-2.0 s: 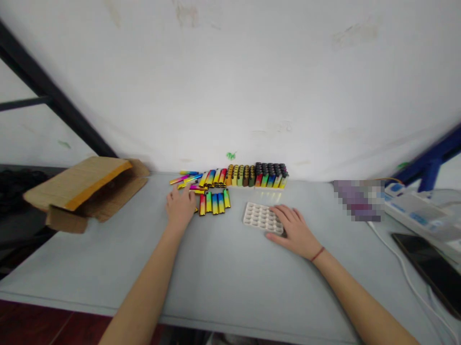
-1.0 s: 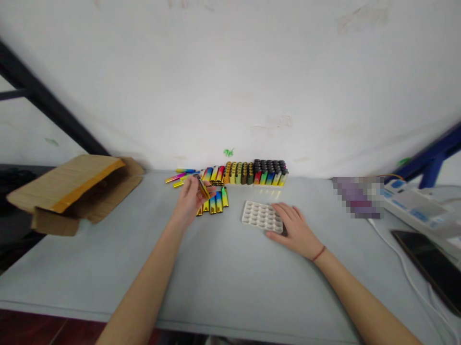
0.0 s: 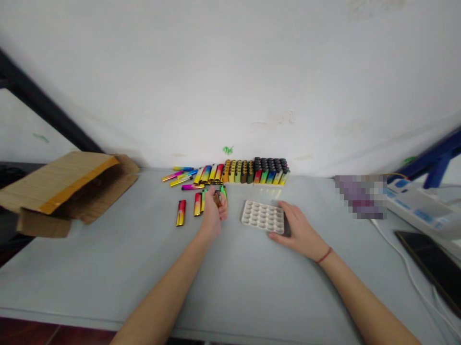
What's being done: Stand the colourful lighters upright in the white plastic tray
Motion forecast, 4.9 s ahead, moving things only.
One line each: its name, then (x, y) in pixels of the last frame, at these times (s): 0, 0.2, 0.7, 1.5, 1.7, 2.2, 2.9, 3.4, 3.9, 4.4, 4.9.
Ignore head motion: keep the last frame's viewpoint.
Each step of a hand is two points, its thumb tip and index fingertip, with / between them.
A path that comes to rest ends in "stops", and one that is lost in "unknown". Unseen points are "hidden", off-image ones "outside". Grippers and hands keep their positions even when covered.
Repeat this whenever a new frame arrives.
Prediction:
gold lighter: (218, 199) (217, 200) (222, 202) (227, 199) (252, 193) (279, 199) (283, 201) stops
red and yellow lighter: (181, 213) (181, 213) (181, 213) (181, 213) (181, 213) (181, 213) (181, 213) (180, 214) (201, 189) (219, 196) (220, 198)
left hand: (214, 184)/(220, 204) (214, 188)/(219, 205) (219, 189)/(224, 208) (224, 185)/(232, 197) (253, 194)/(252, 191) (276, 201)/(276, 198) (250, 195)/(252, 189) (188, 205)/(179, 212) (206, 178)/(204, 184) (215, 184)/(222, 200) (216, 189)/(223, 202)
right hand: (271, 233)/(275, 204) (275, 233)/(277, 208) (280, 235)/(277, 207) (275, 236)/(274, 207) (275, 236)/(274, 207) (276, 234)/(274, 207) stops

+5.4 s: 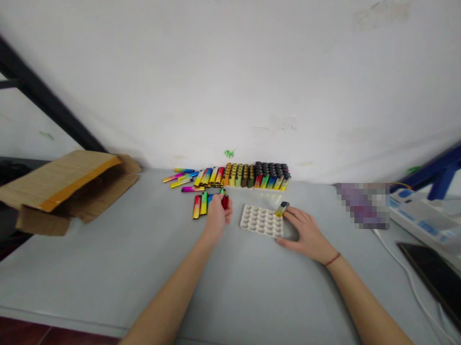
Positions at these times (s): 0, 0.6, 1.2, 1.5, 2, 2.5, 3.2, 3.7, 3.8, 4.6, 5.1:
red and yellow lighter: (225, 201) (239, 203) (278, 214) (283, 213) stops
green and yellow lighter: (223, 192) (223, 192) (223, 192) (223, 192) (223, 192) (226, 198) (228, 194) (230, 205) stops
left hand: (224, 195)/(227, 207) (234, 196)/(238, 198) (272, 218)/(275, 214) (276, 219)/(279, 208) (269, 220)/(282, 205) (230, 197)/(228, 192) (223, 190)/(227, 189) (228, 192)/(232, 209) (227, 194)/(231, 210) (227, 197)/(231, 210) (226, 199)/(229, 210)

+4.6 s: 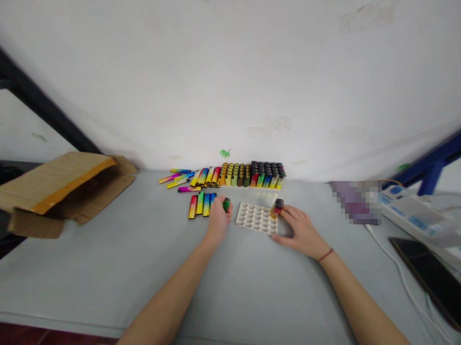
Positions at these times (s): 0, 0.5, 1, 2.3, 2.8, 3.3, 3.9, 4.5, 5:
green and yellow lighter: (226, 205) (224, 204) (233, 201) (272, 210) stops
red and yellow lighter: (192, 206) (192, 206) (192, 206) (192, 206) (192, 206) (193, 206) (198, 188) (227, 204) (226, 205)
left hand: (223, 197)/(227, 210) (222, 199)/(225, 210) (234, 197)/(237, 195) unknown

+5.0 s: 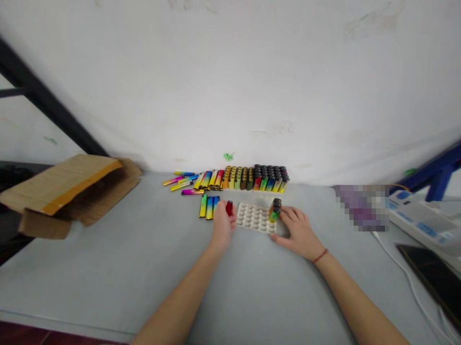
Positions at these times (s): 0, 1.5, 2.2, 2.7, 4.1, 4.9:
red and yellow lighter: (229, 208) (271, 221) (276, 221) stops
left hand: (227, 202)/(232, 213) (271, 226)/(273, 219) (271, 225)/(279, 214) (223, 203)/(218, 198) (220, 196)/(224, 211) (215, 198)/(220, 210)

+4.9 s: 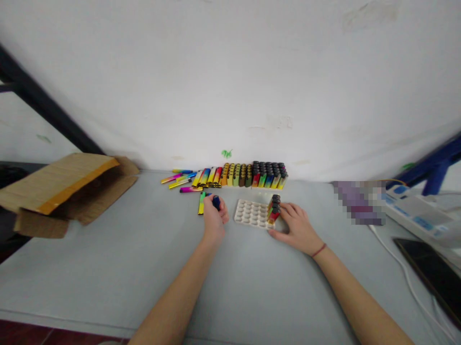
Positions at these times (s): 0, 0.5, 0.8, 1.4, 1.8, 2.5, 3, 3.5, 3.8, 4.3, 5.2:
blue and yellow lighter: (216, 202) (225, 197) (261, 216) (269, 221) (270, 222) stops
blue and yellow lighter: (209, 204) (209, 204) (209, 204) (209, 204) (209, 204) (218, 203) (224, 203) (227, 200) (225, 203) (220, 203) (221, 201)
left hand: (214, 195)/(219, 207) (227, 194)/(230, 195) (263, 220)/(265, 215) (270, 227)/(274, 219) (270, 225)/(270, 219) (222, 196)/(222, 191) (224, 205)/(221, 202) (224, 190)/(223, 190) (216, 187)/(231, 204) (216, 194)/(221, 209) (215, 190)/(226, 205)

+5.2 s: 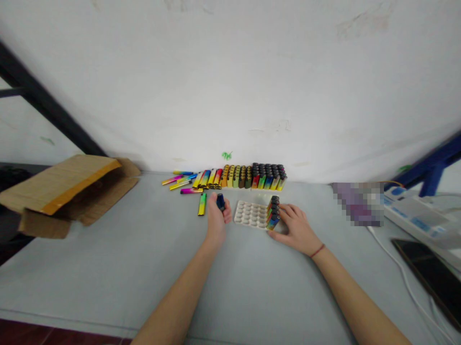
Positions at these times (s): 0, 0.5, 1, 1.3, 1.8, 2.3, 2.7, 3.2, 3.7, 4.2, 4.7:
blue and yellow lighter: (220, 202) (250, 201) (259, 204) stops
green and yellow lighter: (202, 204) (202, 204) (202, 204) (202, 204) (202, 204) (203, 200) (217, 196) (218, 198) (211, 201) stops
left hand: (215, 191)/(226, 206) (251, 202)/(253, 197) (260, 206)/(261, 199) (260, 207)/(261, 201) (256, 209)/(265, 197) (205, 202)/(198, 202) (217, 199)/(217, 196) (210, 184)/(222, 198) (208, 193)/(213, 205) stops

